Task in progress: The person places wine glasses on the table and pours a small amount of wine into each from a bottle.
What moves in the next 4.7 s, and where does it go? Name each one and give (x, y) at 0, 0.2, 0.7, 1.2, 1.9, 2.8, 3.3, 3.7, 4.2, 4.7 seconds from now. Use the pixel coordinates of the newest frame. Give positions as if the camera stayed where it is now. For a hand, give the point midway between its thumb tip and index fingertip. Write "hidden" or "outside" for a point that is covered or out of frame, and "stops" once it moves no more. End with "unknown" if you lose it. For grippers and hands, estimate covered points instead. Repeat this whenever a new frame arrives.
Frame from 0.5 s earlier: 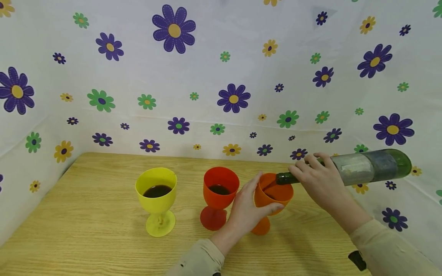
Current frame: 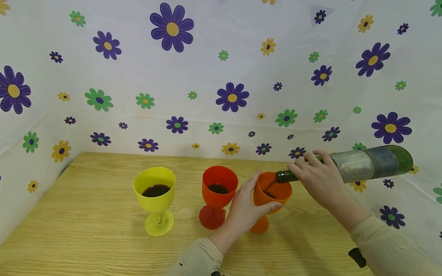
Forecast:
green glass wine bottle: (352, 166) (351, 166) (353, 165) (355, 164) (348, 184) (338, 205) (318, 202) (316, 185) (315, 177) (314, 175)
right hand: (295, 169) (295, 170) (296, 169) (297, 169) (294, 174) (291, 178) (299, 172) (310, 153) (323, 144) (324, 142)

